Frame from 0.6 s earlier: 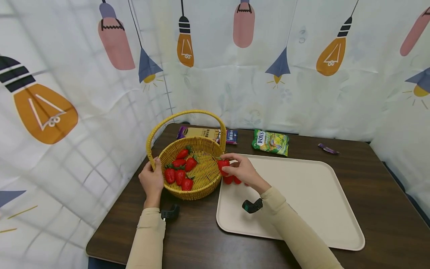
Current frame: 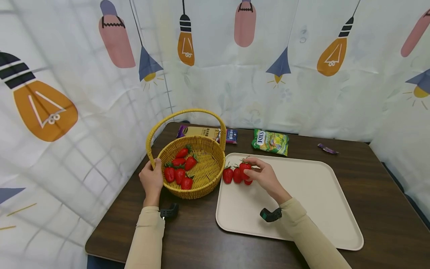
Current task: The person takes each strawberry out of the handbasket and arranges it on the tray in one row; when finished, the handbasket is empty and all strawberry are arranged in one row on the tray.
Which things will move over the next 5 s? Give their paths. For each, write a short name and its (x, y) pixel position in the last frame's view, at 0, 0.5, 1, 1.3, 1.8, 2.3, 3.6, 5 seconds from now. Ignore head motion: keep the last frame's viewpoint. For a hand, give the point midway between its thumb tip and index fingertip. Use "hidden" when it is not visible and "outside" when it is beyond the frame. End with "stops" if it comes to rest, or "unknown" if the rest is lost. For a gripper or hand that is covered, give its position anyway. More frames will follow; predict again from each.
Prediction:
red strawberry: (245, 170) (258, 176) (264, 177) (265, 177) (263, 179) (260, 178) stops
right hand: (238, 166) (252, 171) (259, 172) (259, 173) (258, 175) (257, 176) (262, 173) (187, 161)

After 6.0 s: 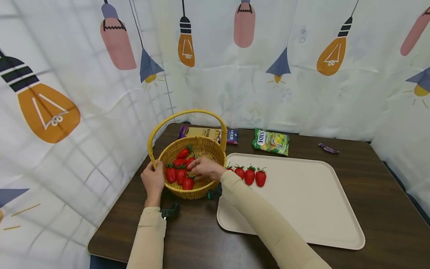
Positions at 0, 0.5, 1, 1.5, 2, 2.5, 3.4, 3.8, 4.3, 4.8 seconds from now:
red strawberry: (188, 183) (188, 183) (188, 185) (188, 184) (187, 179) (190, 172) (225, 171) (243, 172) (264, 173) (275, 177)
right hand: (181, 172) (178, 181) (177, 186) (178, 186) (176, 181) (178, 168) (217, 166) (236, 168) (258, 170) (270, 173)

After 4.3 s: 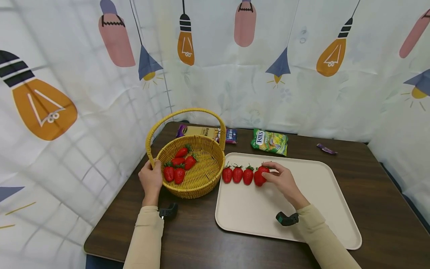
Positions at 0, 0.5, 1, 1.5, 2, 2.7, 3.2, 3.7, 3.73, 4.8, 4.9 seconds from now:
red strawberry: (263, 173) (274, 177) (276, 180) (272, 180) stops
right hand: (257, 170) (269, 173) (271, 176) (268, 176) (266, 176) (271, 165) (241, 156) (204, 158) (203, 158) (173, 164) (172, 166)

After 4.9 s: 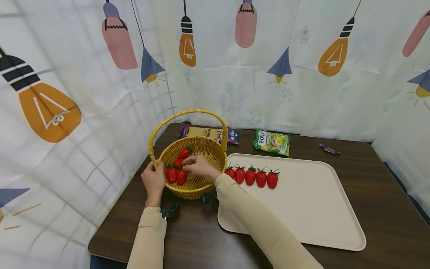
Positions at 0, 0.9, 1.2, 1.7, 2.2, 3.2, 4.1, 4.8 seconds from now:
red strawberry: (181, 176) (180, 181) (179, 184) (179, 184) (186, 177) (222, 169) (264, 169) (290, 175)
right hand: (175, 167) (172, 181) (171, 187) (170, 189) (175, 179) (214, 165) (258, 166) (285, 170)

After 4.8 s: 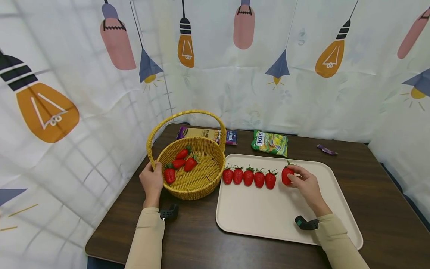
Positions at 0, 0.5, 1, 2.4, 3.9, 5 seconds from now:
red strawberry: (288, 176) (295, 177) (289, 180) (281, 182) stops
right hand: (283, 171) (292, 172) (285, 176) (278, 179) (212, 163) (173, 165)

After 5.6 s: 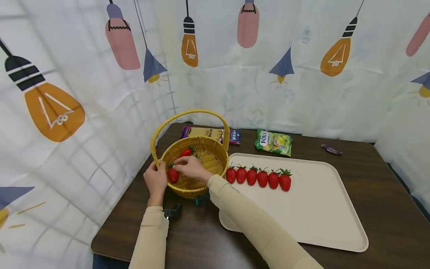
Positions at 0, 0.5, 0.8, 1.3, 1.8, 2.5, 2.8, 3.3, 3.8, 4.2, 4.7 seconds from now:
red strawberry: (173, 175) (173, 175) (173, 178) (176, 182) (179, 182) (193, 172) (200, 171) (223, 172) (250, 171) (268, 172) (292, 173)
right hand: (165, 167) (165, 173) (164, 177) (166, 184) (168, 185) (181, 170) (189, 167) (213, 167) (243, 166) (260, 168) (286, 167)

